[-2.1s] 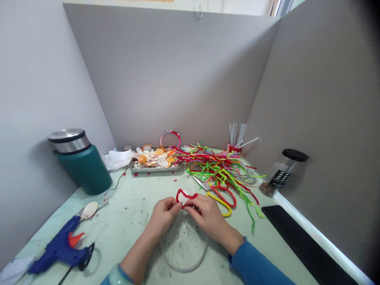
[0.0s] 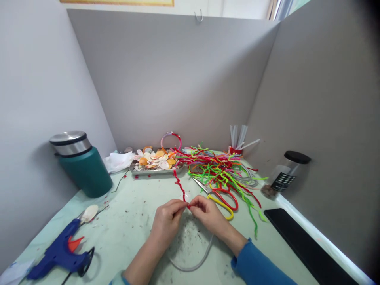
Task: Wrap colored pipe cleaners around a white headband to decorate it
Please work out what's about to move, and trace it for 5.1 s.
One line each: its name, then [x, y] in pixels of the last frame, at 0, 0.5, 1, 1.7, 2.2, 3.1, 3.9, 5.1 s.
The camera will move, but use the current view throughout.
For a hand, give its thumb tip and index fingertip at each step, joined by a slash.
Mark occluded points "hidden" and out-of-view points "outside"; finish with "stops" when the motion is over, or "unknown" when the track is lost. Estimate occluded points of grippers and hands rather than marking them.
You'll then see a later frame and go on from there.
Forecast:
white headband with pink-wrapped end: [189, 269] [188, 270] [189, 272] [189, 272] [189, 268] [182, 257] [191, 266] [189, 280]
red pipe cleaner: [180, 188] [184, 198] [184, 185] [182, 184] [178, 189] [184, 207] [185, 207] [194, 194]
left hand: [181, 208]/[190, 207] [182, 208]/[189, 206] [184, 209]/[189, 205] [185, 209]/[191, 206] [182, 202]/[185, 204] [183, 200]/[182, 207] [183, 207]/[189, 201] [186, 210]/[186, 223]
right hand: [191, 209]/[191, 209] [191, 208]/[192, 211] [191, 209]/[191, 211] [190, 208]/[192, 211] [200, 193]/[191, 199] [188, 212]/[185, 211] [189, 211]/[183, 205] [205, 191]/[204, 195]

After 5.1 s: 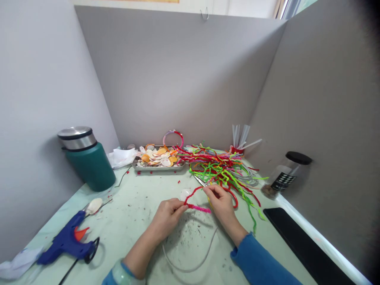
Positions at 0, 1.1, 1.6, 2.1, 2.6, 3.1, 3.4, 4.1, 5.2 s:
white headband with pink-wrapped end: [189, 271] [191, 274] [192, 283] [192, 279] [190, 273] [188, 269] [185, 262] [185, 255] [182, 247]
red pipe cleaner: [195, 191] [193, 201] [193, 207] [194, 208] [191, 194] [190, 204] [187, 202] [187, 200] [185, 203]
left hand: [187, 205]/[187, 218] [188, 207]/[188, 214] [190, 209]/[191, 216] [191, 210]/[191, 208] [188, 205]/[187, 208] [187, 202]/[188, 208] [186, 198]/[187, 206] [186, 197]/[183, 204] [184, 198]/[182, 204]
right hand: [206, 188]/[205, 192] [197, 199]/[193, 201] [193, 203]/[192, 209] [191, 208]/[190, 212] [192, 209]/[190, 206] [189, 209]/[189, 205] [189, 208]/[186, 208] [193, 204]/[188, 206] [191, 208]/[191, 210]

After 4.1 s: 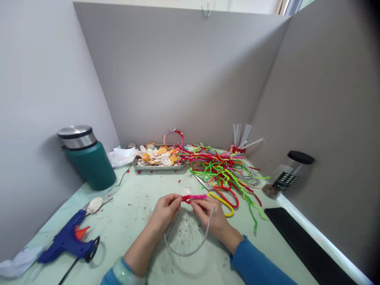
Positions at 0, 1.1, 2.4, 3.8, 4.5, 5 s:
white headband with pink-wrapped end: [185, 255] [182, 247] [185, 256] [188, 264] [190, 268] [195, 261]
red pipe cleaner: [187, 199] [185, 203] [191, 207] [196, 222] [175, 192] [179, 197]
left hand: [186, 196]/[183, 203] [185, 197]/[182, 204] [185, 198]/[182, 205] [187, 201]/[188, 211] [186, 197]/[180, 211] [186, 195]/[184, 208]
right hand: [193, 204]/[188, 205] [192, 208]/[191, 209] [202, 193]/[197, 188] [191, 202]/[189, 201] [190, 203]/[187, 203] [192, 200]/[190, 200]

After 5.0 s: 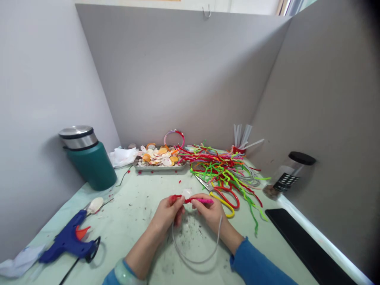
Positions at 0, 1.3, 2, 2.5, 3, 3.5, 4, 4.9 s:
white headband with pink-wrapped end: [196, 262] [196, 260] [178, 262] [183, 242] [190, 250] [192, 255] [189, 259] [197, 251]
red pipe cleaner: [179, 198] [183, 186] [189, 186] [192, 199] [190, 204] [190, 203] [188, 204] [181, 189]
left hand: [187, 196]/[185, 209] [186, 203]/[192, 200] [187, 199]/[190, 203] [186, 196]/[186, 203] [184, 199]/[188, 200] [183, 201]/[190, 197] [187, 202]/[190, 209] [183, 195]/[184, 204]
right hand: [193, 201]/[191, 200] [193, 199]/[190, 198] [194, 198]/[189, 200] [196, 198]/[195, 200] [191, 205]/[186, 207] [189, 208]/[185, 203] [193, 201]/[191, 199] [197, 195]/[194, 193]

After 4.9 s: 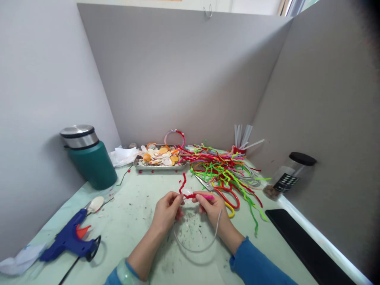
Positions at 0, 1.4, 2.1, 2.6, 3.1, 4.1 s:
white headband with pink-wrapped end: [197, 251] [186, 250] [183, 241] [170, 219] [187, 231] [193, 259]
red pipe cleaner: [182, 188] [189, 187] [190, 200] [196, 196] [191, 202] [186, 214]
left hand: [184, 194]/[184, 203] [182, 194]/[183, 195] [185, 195]/[185, 201] [186, 196]/[185, 206] [186, 197]/[189, 197] [191, 202]/[192, 209]
right hand: [197, 194]/[194, 193] [193, 202]/[189, 201] [194, 200]/[191, 207] [195, 197]/[193, 203] [192, 202]/[191, 215] [193, 200]/[191, 202]

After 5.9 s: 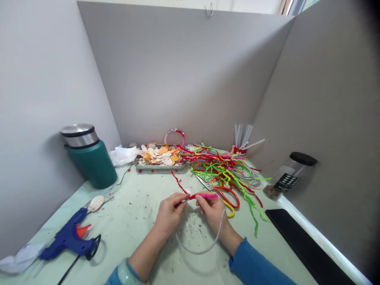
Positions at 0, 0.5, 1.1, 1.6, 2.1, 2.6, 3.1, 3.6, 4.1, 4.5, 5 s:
white headband with pink-wrapped end: [198, 253] [189, 260] [181, 265] [196, 283] [195, 267] [189, 254] [188, 256] [196, 267] [196, 268] [195, 270] [197, 264]
red pipe cleaner: [180, 185] [187, 196] [193, 199] [197, 202] [195, 202] [188, 194] [186, 198] [195, 217] [189, 203] [188, 206] [187, 212]
left hand: [186, 203]/[192, 197] [188, 198]/[190, 201] [193, 203]/[195, 204] [195, 205]/[197, 202] [191, 202]/[193, 201] [184, 193]/[184, 200] [184, 194]/[185, 201] [189, 199]/[186, 209] [192, 208]/[191, 207] [188, 208]/[188, 209] [187, 205]/[193, 203]
right hand: [196, 195]/[195, 197] [191, 203]/[191, 194] [195, 203]/[187, 203] [199, 200]/[192, 194] [195, 202]/[190, 197] [193, 203]/[186, 199] [189, 208]/[185, 203] [193, 201]/[188, 199] [193, 201]/[188, 200] [192, 202]/[187, 201] [194, 200]/[189, 198]

